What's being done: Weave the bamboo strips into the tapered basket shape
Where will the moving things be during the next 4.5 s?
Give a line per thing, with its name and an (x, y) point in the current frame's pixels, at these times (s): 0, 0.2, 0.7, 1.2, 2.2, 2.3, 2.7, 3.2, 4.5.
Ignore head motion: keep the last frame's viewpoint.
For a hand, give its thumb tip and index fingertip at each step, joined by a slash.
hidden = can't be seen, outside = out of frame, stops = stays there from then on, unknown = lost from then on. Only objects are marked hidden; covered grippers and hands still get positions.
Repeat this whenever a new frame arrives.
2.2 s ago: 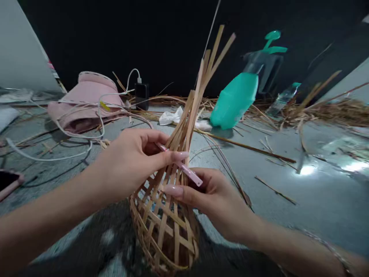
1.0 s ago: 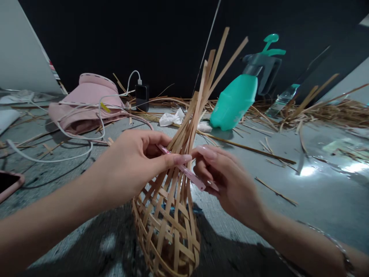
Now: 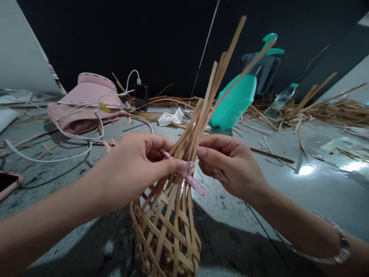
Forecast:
woven bamboo basket: (168, 212) (169, 213) (169, 213) (169, 209) (172, 213) (171, 213) (171, 212) (171, 212) (174, 216)
pink clip: (184, 174) (185, 174) (186, 175) (183, 172) (190, 177) (188, 175) (187, 173) (188, 172) (193, 177)
right hand: (191, 147)/(194, 150) (194, 146)/(195, 150) (195, 144)/(199, 149) (191, 146)/(187, 151) (192, 142)/(199, 157) (198, 139)/(200, 157) (192, 144)/(203, 152) (195, 144)/(203, 153) (197, 153)/(204, 163)

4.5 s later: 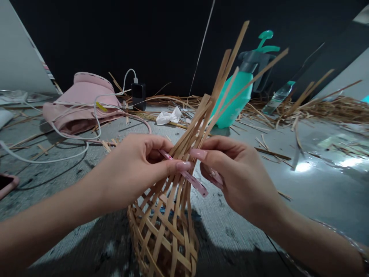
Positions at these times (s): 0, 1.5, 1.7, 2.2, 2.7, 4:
woven bamboo basket: (165, 213) (165, 217) (164, 216) (156, 207) (156, 208) (148, 163)
pink clip: (185, 174) (186, 177) (185, 177) (172, 164) (176, 165) (148, 132)
left hand: (185, 169)/(181, 171) (185, 172)/(185, 174) (184, 172)/(184, 176) (179, 159)/(175, 164) (180, 158)/(175, 163) (157, 124)/(154, 129)
right hand: (189, 150)/(196, 160) (192, 152)/(214, 171) (192, 152)/(217, 172) (165, 187)/(180, 180) (150, 203)/(163, 201) (159, 189)/(173, 169)

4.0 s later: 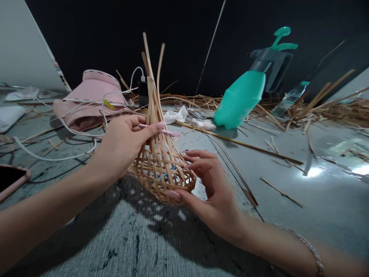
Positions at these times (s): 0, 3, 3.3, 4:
woven bamboo basket: (160, 163) (164, 160) (164, 159) (166, 155)
pink clip: (160, 131) (166, 127) (168, 127) (170, 123)
right hand: (171, 190)/(187, 170) (176, 179)/(183, 170) (176, 177)/(184, 171) (178, 172)/(185, 163)

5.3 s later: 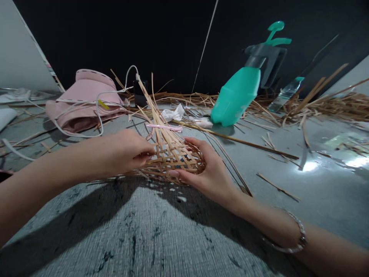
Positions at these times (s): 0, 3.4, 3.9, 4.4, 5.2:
white clip: hidden (138, 156) (139, 154) (141, 153) (138, 144)
left hand: (146, 156)/(144, 165) (122, 136)/(129, 143) (142, 148)/(136, 138) (141, 136)/(148, 135) (140, 128)/(137, 126)
right hand: (171, 172)/(182, 140) (172, 167)/(183, 139) stops

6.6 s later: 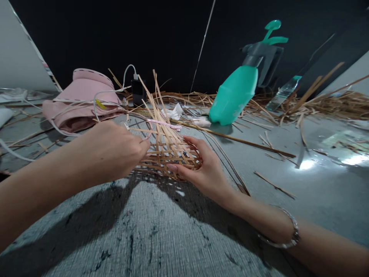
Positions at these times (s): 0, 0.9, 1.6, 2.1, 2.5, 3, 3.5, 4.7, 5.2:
white clip: hidden hidden (133, 145) (134, 142) (136, 141) (136, 141) (136, 142) (134, 144) (141, 158)
left hand: (135, 150)/(134, 152) (140, 153)/(140, 151) (133, 136)/(123, 133) unknown

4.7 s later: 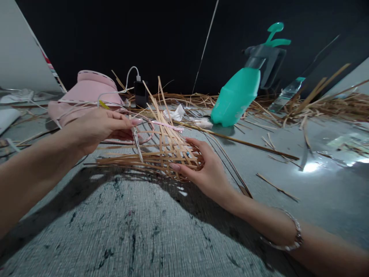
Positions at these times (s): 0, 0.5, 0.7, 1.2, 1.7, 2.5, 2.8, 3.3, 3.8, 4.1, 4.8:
woven bamboo basket: (167, 154) (169, 153) (168, 153) (175, 146) (181, 143) (177, 145) (174, 139) (171, 145) (173, 143) (173, 144) (168, 145)
pink clip: (167, 125) (167, 125) (167, 125) (176, 114) (183, 114) (189, 112) (198, 106) (193, 129) (195, 126) (188, 127) (180, 124)
white clip: (138, 145) (144, 158) (144, 160) hidden hidden (148, 127) (144, 111) hidden hidden hidden hidden
left hand: (142, 123)/(140, 132) (154, 143)/(142, 149) (153, 145)/(138, 152) (142, 133)/(132, 146) (164, 149)/(161, 148) (159, 145)/(149, 147) (177, 153)/(175, 144) (189, 169)/(183, 148) (185, 169)/(172, 144) (189, 171)/(179, 154) (187, 168)/(176, 150)
right hand: (172, 165)/(182, 140) (172, 164)/(183, 140) (172, 164)/(183, 140) (178, 162)/(195, 132) (182, 157)/(200, 132) (192, 154)/(196, 137) (184, 162)/(191, 147) (175, 171)/(177, 162) (175, 170)/(174, 160) (167, 180)/(166, 164) (172, 178)/(171, 175)

